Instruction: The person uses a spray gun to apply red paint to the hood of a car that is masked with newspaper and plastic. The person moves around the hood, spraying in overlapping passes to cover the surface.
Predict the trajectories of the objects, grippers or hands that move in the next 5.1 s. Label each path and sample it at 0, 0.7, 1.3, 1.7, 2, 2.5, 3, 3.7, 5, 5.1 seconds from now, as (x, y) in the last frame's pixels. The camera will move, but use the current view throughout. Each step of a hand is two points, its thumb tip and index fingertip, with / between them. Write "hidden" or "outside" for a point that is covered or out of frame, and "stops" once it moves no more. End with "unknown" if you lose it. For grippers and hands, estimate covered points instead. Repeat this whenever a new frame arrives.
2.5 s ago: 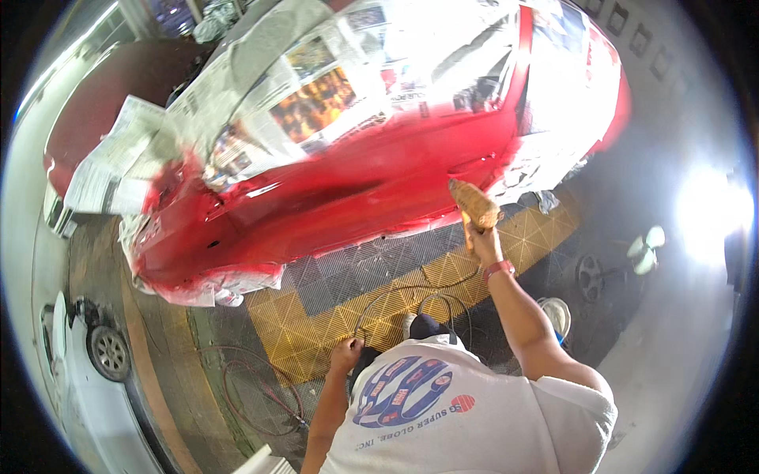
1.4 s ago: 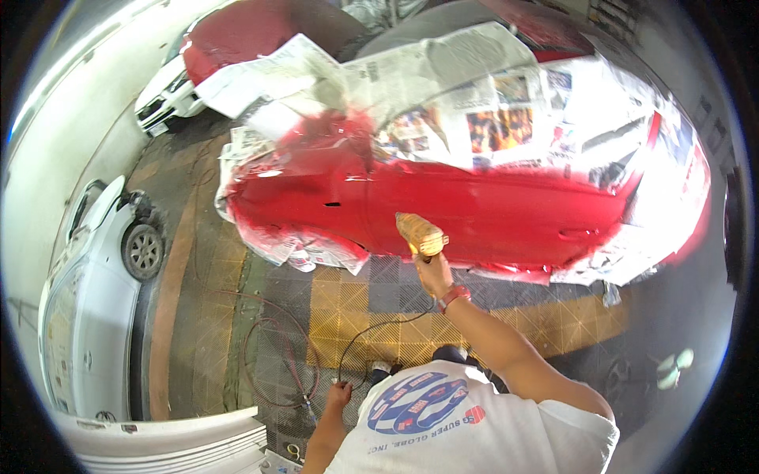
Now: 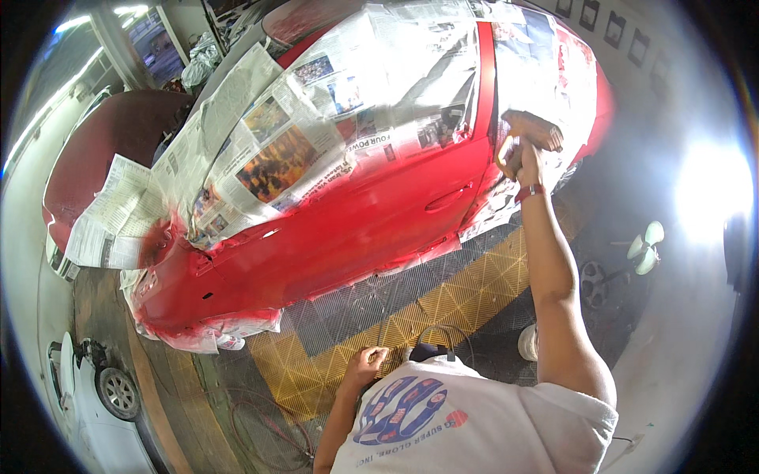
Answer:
yellow heat gun: (530, 130) (532, 94) (532, 158) (402, 203) (266, 272) (223, 288) (430, 218) (498, 212) (374, 291) (407, 277)
black power cord: (397, 275) (403, 227) (442, 287) (359, 322) (291, 356) (256, 365) (371, 317) (404, 315) (339, 350) (357, 341)
left hand: (383, 352)/(383, 350) (386, 331)/(387, 327) (383, 355)/(379, 354) (334, 387)/(336, 388) (289, 418)/(293, 420) (277, 422)/(282, 423) (333, 378)/(332, 380) (346, 372)/(345, 372) (324, 402)/(322, 400) (336, 389)/(333, 386)
right hand: (518, 133)/(513, 142) (528, 91)/(522, 95) (520, 165)/(521, 169) (400, 224)/(404, 225) (267, 292)/(270, 286) (225, 310)/(228, 304) (424, 243)/(426, 231) (480, 233)/(482, 227) (371, 312)/(375, 295) (403, 298)/(410, 281)

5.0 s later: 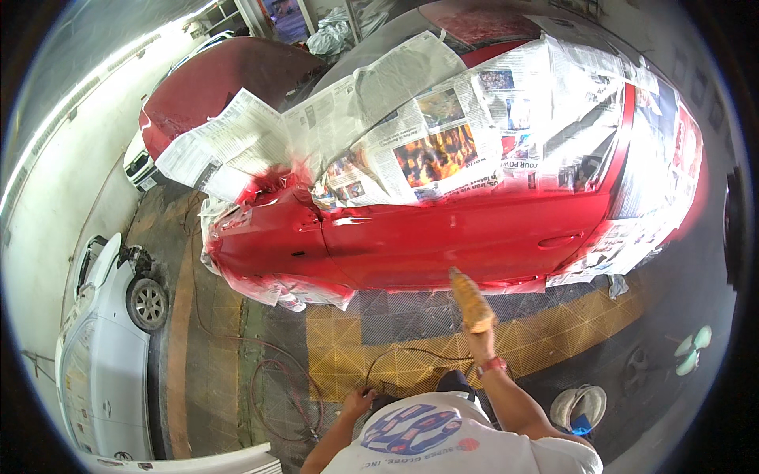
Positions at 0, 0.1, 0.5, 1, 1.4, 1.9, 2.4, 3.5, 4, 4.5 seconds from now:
yellow heat gun: (473, 305) (507, 302) (615, 278) (552, 268) (385, 286) (373, 263) (547, 265) (493, 297) (342, 271) (445, 250)
black power cord: (409, 348) (432, 346) (506, 330) (453, 340) (347, 355) (342, 344) (462, 327) (402, 351) (330, 362) (394, 339)
left hand: (373, 392)/(370, 389) (392, 384)/(388, 381) (440, 370)/(439, 367) (395, 383)/(393, 380) (337, 405)/(331, 401) (343, 406)/(335, 402) (411, 373)/(407, 367) (357, 397)/(354, 394) (327, 418)/(325, 416) (366, 398)/(363, 395)
right hand: (463, 323)/(472, 309) (496, 320)/(507, 306) (598, 289)/(599, 290) (540, 285)/(543, 281) (381, 307)/(387, 294) (364, 287)/(368, 280) (537, 292)/(542, 281) (474, 320)/(481, 311) (336, 294)/(343, 286) (438, 273)/(444, 264)

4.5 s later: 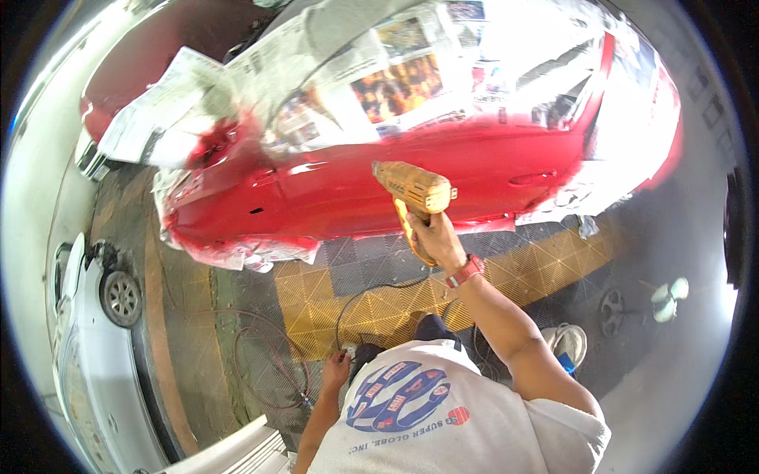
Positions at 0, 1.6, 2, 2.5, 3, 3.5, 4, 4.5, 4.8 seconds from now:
yellow heat gun: (414, 190) (619, 143) (538, 188) (275, 214) (217, 180) (196, 165) (157, 215) (227, 209) (258, 223)
black power cord: (368, 289) (474, 223) (433, 285) (277, 306) (271, 285) (274, 260) (219, 282) (256, 283) (253, 282)
left hand: (349, 355)/(345, 352) (427, 311)/(427, 308) (371, 330)/(373, 327) (279, 356)/(285, 354) (271, 356)/(279, 353) (270, 326)/(277, 324) (239, 334)/(248, 336) (233, 328)/(242, 332) (233, 328)/(244, 328)
right hand: (409, 215)/(414, 205) (618, 135)/(611, 135) (524, 200)/(528, 200) (270, 239)/(279, 226) (216, 200)/(224, 199) (197, 184)/(204, 183) (159, 230)/(164, 232) (225, 226)/(233, 226) (254, 229)/(256, 234)

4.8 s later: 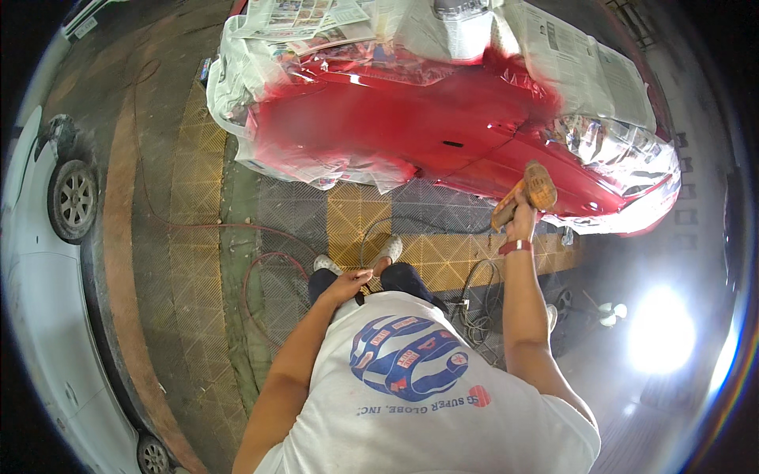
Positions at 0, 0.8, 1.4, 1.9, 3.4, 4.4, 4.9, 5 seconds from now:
yellow heat gun: (536, 190) (291, 146) (494, 200) (370, 190) (425, 212) (482, 203) (441, 180) (405, 170)
black power cord: (415, 220) (294, 263) (386, 238) (329, 258) (412, 258) (405, 249) (378, 242) (358, 240)
left hand: (370, 275)/(371, 272) (333, 299)/(340, 302) (359, 291)/(355, 290) (341, 304)/(344, 307) (410, 292)/(404, 290) (402, 299)/(394, 298) (385, 300)/(377, 298) (376, 301)/(368, 297)
right hand: (518, 187)/(515, 192) (286, 171)/(294, 160) (471, 210)/(475, 210) (356, 212)/(364, 200) (427, 224)/(435, 213) (470, 219)/(472, 211) (427, 201)/(429, 192) (391, 194)/(396, 183)

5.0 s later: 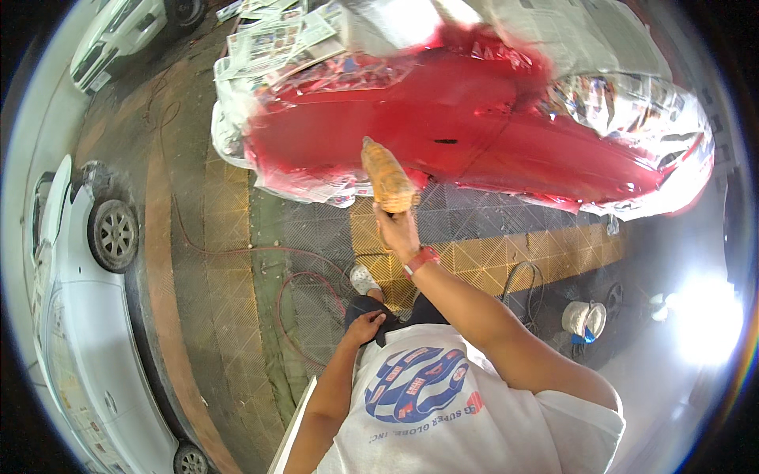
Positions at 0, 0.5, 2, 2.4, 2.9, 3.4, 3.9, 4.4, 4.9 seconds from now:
yellow heat gun: (387, 178) (340, 115) (426, 134) (298, 155) (493, 178) (358, 185) (323, 197) (435, 221) (348, 207)
black power cord: (365, 255) (321, 238) (380, 226) (328, 235) (394, 239) (348, 254) (318, 286) (363, 269) (334, 287)
left hand: (385, 315)/(380, 312) (355, 307)/(354, 303) (362, 295)/(363, 294) (352, 302)/(351, 298) (362, 296)/(361, 295) (354, 308)/(354, 307) (352, 322)/(351, 319) (367, 321)/(365, 318) (372, 331)/(367, 328)
right hand: (374, 205)/(381, 192) (330, 144)/(336, 143) (412, 158)/(429, 143) (300, 183)/(310, 169) (469, 195)/(478, 190) (349, 212)/(352, 195) (318, 215)/(328, 197) (415, 231)/(421, 229) (351, 227)/(354, 214)

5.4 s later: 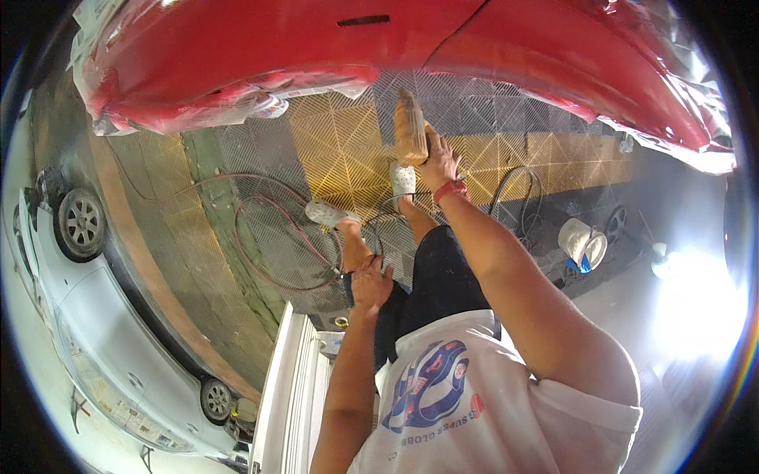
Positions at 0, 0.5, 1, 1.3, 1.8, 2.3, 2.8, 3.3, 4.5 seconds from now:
yellow heat gun: (409, 130) (454, 126) (461, 129) (542, 141) (616, 165) (540, 139) (430, 131) (548, 139) (484, 136)
black power cord: (378, 217) (384, 231) (380, 221) (460, 193) (546, 183) (495, 186) (402, 223) (484, 184) (408, 226)
left hand: (391, 266)/(382, 255) (400, 277)/(392, 268) (400, 291)/(393, 283) (458, 267)/(450, 258) (539, 238)/(532, 228) (495, 257)/(486, 249) (428, 288)/(419, 283) (483, 260)/(474, 249) (423, 294)/(412, 286)
right hand: (413, 154)/(426, 134) (438, 143)/(452, 133) (449, 145)/(457, 133) (530, 149)/(537, 143) (606, 154)/(605, 156) (533, 148)/(535, 143) (432, 147)/(434, 133) (539, 149)/(543, 143) (480, 157)/(483, 145)

